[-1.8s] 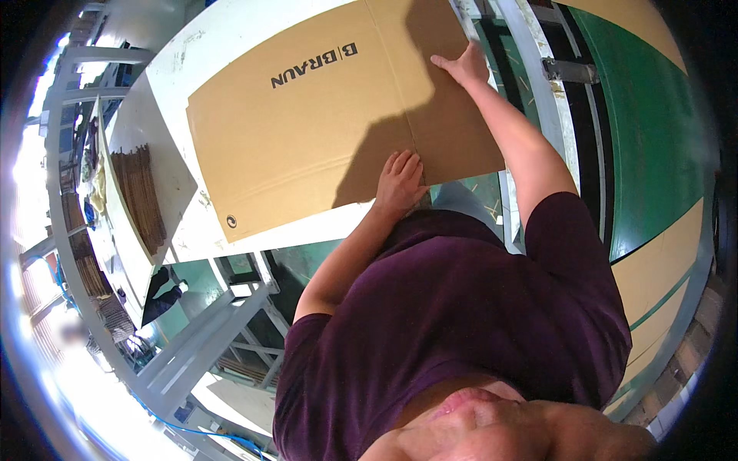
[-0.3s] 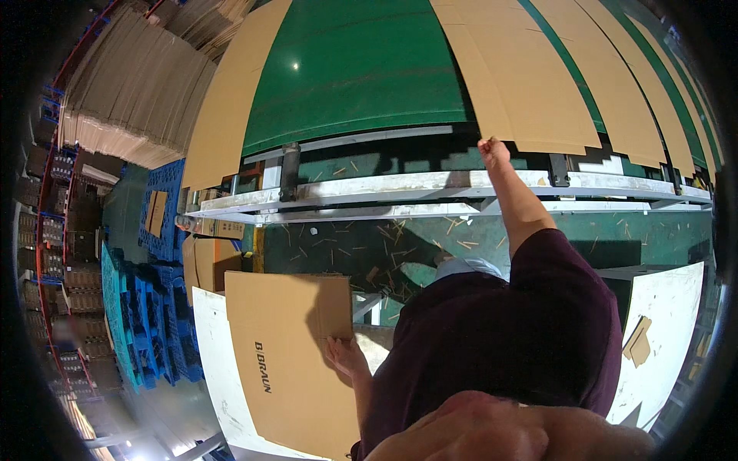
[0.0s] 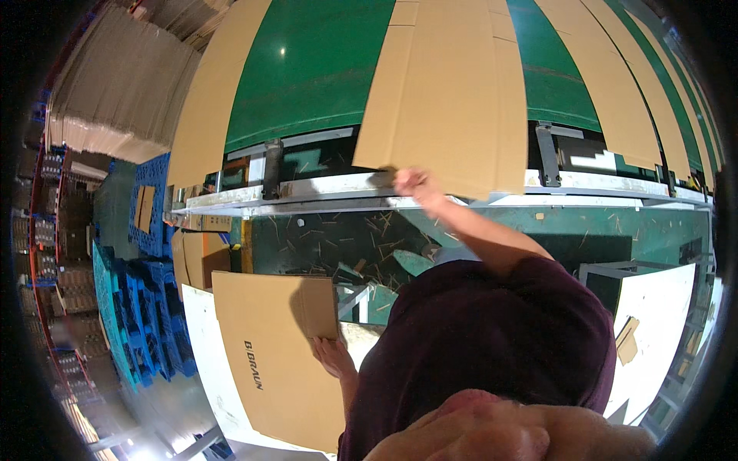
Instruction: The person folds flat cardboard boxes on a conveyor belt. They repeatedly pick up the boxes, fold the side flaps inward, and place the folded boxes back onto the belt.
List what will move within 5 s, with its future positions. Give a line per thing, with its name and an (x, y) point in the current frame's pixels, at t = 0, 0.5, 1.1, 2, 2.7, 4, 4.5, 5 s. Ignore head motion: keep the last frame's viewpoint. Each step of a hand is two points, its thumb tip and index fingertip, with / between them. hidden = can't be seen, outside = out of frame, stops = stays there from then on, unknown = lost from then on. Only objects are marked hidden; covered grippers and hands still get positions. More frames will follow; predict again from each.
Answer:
flat brown B|BRAUN cardboard box: (280, 355) (286, 355) (286, 360) (296, 442) hidden hidden hidden hidden
flat brown B|BRAUN cardboard box: (447, 92) (392, 109) (367, 134) (260, 421) (260, 420) (230, 428) (218, 405) (221, 419)
left hand: (336, 341)/(323, 338) (337, 341)/(325, 339) (341, 339)/(328, 336) (343, 328)/(332, 327) (342, 342)/(321, 339) (347, 329)/(336, 330) (353, 333)/(337, 339) (348, 334)/(328, 337)
right hand: (401, 187)/(399, 182) (452, 152)/(445, 137) (477, 82)/(483, 82) (327, 323)/(324, 314) (322, 275)/(338, 277) (333, 335)/(321, 339) (345, 330)/(330, 336) (344, 326)/(327, 337)

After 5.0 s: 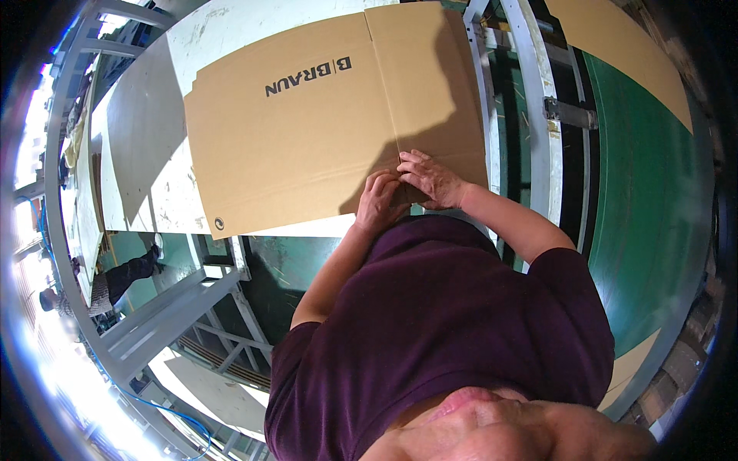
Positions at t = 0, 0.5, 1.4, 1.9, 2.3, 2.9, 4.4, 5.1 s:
flat brown B|BRAUN cardboard box: (334, 121) (334, 133) (347, 102) (350, 102) (355, 100) (340, 110) hidden hidden
flat brown B|BRAUN cardboard box: (628, 46) (628, 46) (609, 36) (632, 46) (653, 122) (586, 25) (352, 140) (361, 147)
left hand: (406, 204)/(401, 181) (406, 206)/(407, 177) (382, 219)/(383, 191) (381, 217)/(378, 192) (390, 205)/(391, 177) (392, 206)/(392, 178) (261, 180)/(231, 183) (405, 192)/(408, 181)
right hand: (416, 199)/(402, 179) (448, 86)/(463, 62) (568, 52)/(575, 42) (599, 99)/(605, 88) unknown

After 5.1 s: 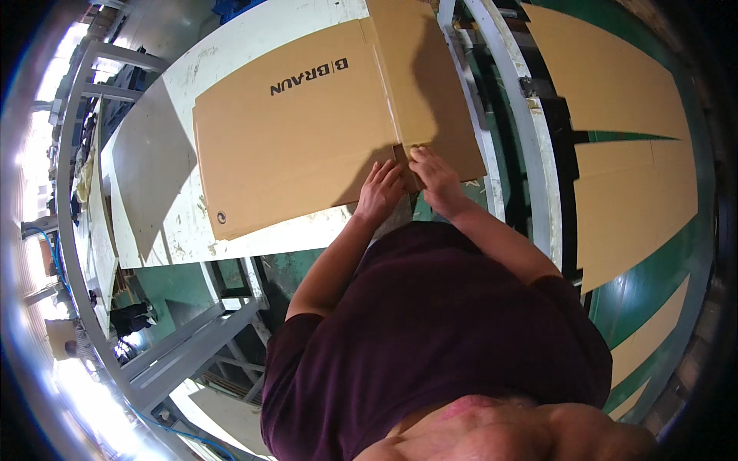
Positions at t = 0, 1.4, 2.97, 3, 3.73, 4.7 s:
flat brown B|BRAUN cardboard box: (634, 207) (634, 207) (617, 61) (644, 74) (580, 101) (322, 128)
left hand: (402, 189)/(402, 178) (406, 200)/(403, 182) (386, 191)/(386, 171) (386, 190)/(386, 171) (392, 191)/(393, 171) (388, 214)/(389, 204)
right hand: (423, 174)/(415, 164) (452, 50)/(457, 58) (646, 164)/(652, 157) (670, 179)/(675, 174) (591, 154)/(592, 149) (359, 192)/(347, 202)

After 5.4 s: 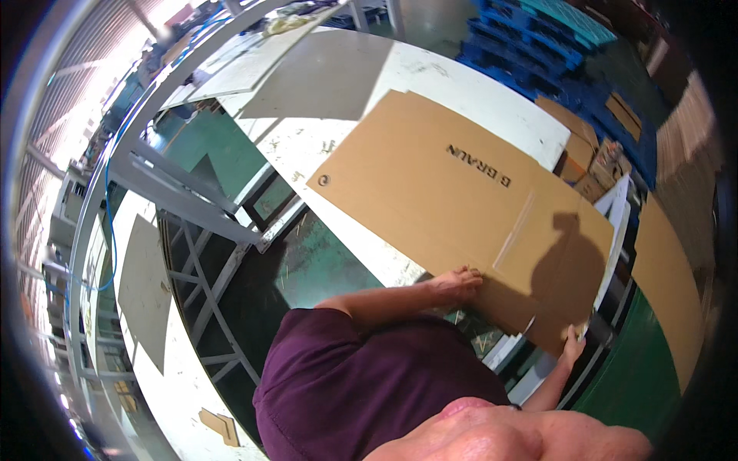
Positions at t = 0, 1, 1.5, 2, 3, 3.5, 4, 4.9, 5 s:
flat brown B|BRAUN cardboard box: (461, 207) (467, 198) (476, 188) (481, 184) (466, 207) (521, 242) (502, 227) (466, 201) (457, 188)
flat brown B|BRAUN cardboard box: hidden outside outside outside outside outside outside (559, 430) (577, 402)
left hand: (465, 297)/(471, 292) (460, 301)/(474, 285) (458, 304)/(472, 294) (457, 304)/(471, 292) (438, 272)/(452, 263) (471, 286)/(484, 279) (495, 313)/(507, 310) (445, 267)/(455, 259) (439, 269)/(451, 261)
right hand: (573, 326)/(579, 324) (500, 263)/(510, 256) (571, 229)/(559, 235) (563, 227)/(563, 240) outside outside outside (519, 460)/(530, 456) (531, 432)/(544, 429)

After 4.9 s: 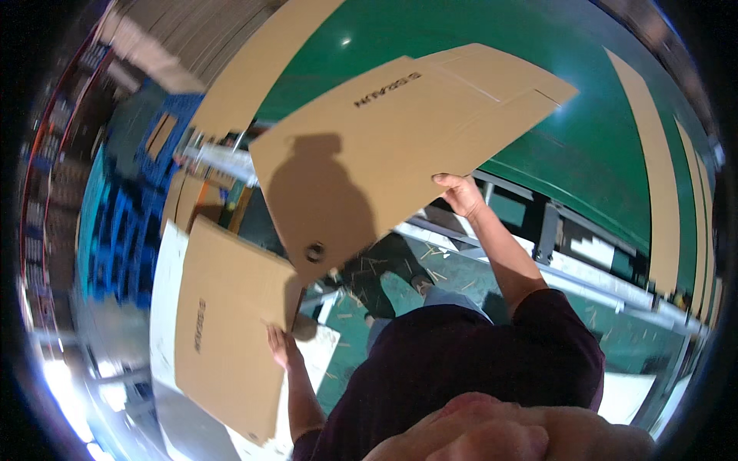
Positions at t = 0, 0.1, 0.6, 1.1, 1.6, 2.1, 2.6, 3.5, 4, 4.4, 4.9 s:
flat brown B|BRAUN cardboard box: (231, 328) (223, 339) (213, 420) hidden hidden hidden hidden hidden hidden hidden hidden
flat brown B|BRAUN cardboard box: (392, 150) (346, 157) (241, 320) (235, 324) (236, 315) (234, 333) (250, 326) (257, 325) (234, 325) (233, 313) (248, 323)
flat brown B|BRAUN cardboard box: (254, 63) (254, 63) (254, 63) (254, 63) (254, 63) (254, 63) (254, 63) (254, 63) (254, 63) (254, 63) (246, 85)
left hand: (286, 333)/(277, 326) (290, 337)/(280, 329) (306, 329)/(296, 322) (314, 376)/(314, 371) (300, 325)/(294, 319) (299, 324)/(293, 320) (227, 399)/(225, 406) (208, 408)/(221, 416) (313, 338)/(290, 322) (306, 338)/(290, 326) (313, 347)/(297, 337)
right hand: (439, 180)/(432, 166) (385, 204)/(382, 184) (274, 367)/(275, 357) (295, 381)/(301, 379) (278, 183)/(273, 177) (261, 301)/(259, 290) (241, 260)/(234, 234) (233, 244)/(241, 228) (231, 244)/(240, 222) (234, 254)/(239, 230) (261, 118)/(254, 109)

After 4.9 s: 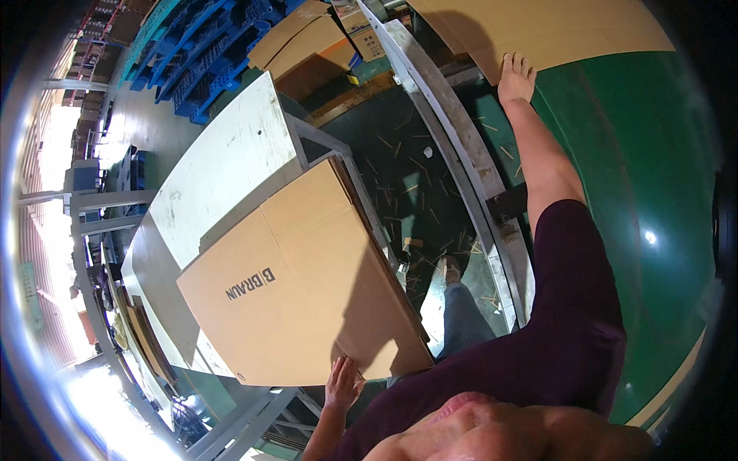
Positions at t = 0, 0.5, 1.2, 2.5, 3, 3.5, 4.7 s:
flat brown B|BRAUN cardboard box: (300, 282) (297, 286) (290, 289) (196, 345) (196, 345) (196, 345) hidden
flat brown B|BRAUN cardboard box: (542, 29) (599, 108) (531, 171) (312, 324) (315, 310) (296, 303) (302, 284)
left hand: (363, 380)/(355, 364) (351, 362)/(352, 354) (362, 358)/(353, 345) (364, 398)/(367, 393) (368, 365)/(366, 357) stops
right hand: (506, 70)/(509, 52) (598, 219)/(600, 191) (549, 245)/(553, 249) (347, 394)/(345, 384) (511, 280)/(508, 255) (354, 302)/(354, 295) (484, 162)/(498, 148)

